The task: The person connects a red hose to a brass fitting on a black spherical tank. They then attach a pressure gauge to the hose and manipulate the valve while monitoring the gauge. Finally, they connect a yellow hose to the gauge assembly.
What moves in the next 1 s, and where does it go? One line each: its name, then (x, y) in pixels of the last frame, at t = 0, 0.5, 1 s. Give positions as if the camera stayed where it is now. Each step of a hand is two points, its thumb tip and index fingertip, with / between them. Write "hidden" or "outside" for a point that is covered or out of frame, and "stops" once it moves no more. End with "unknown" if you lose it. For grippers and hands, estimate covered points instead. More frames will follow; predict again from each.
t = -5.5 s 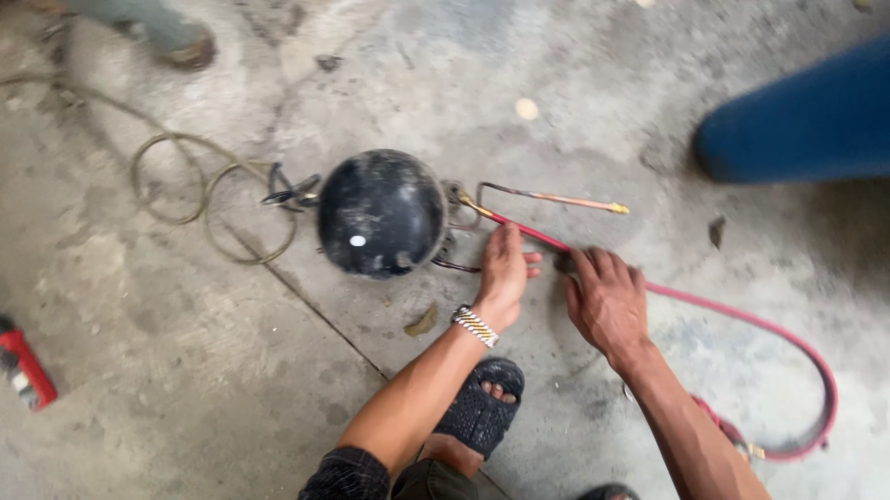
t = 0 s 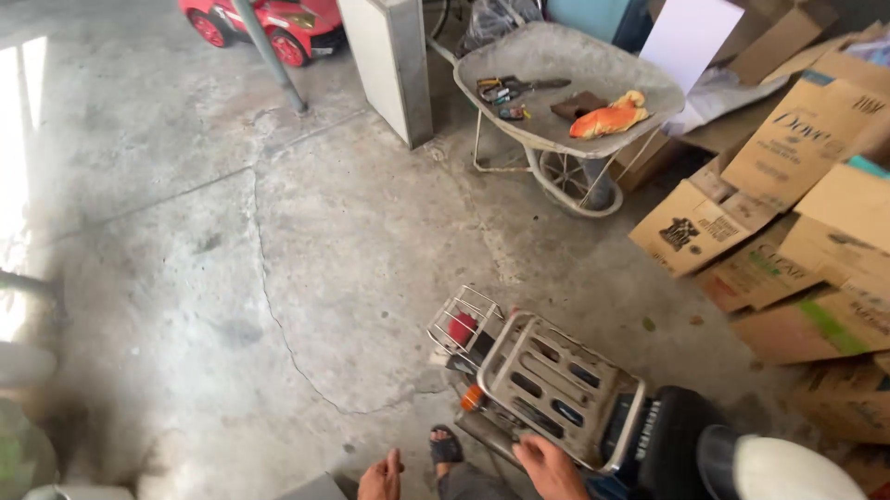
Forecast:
right hand: (515, 448)/(517, 443) (392, 243)/(404, 248) (442, 175)/(447, 189)

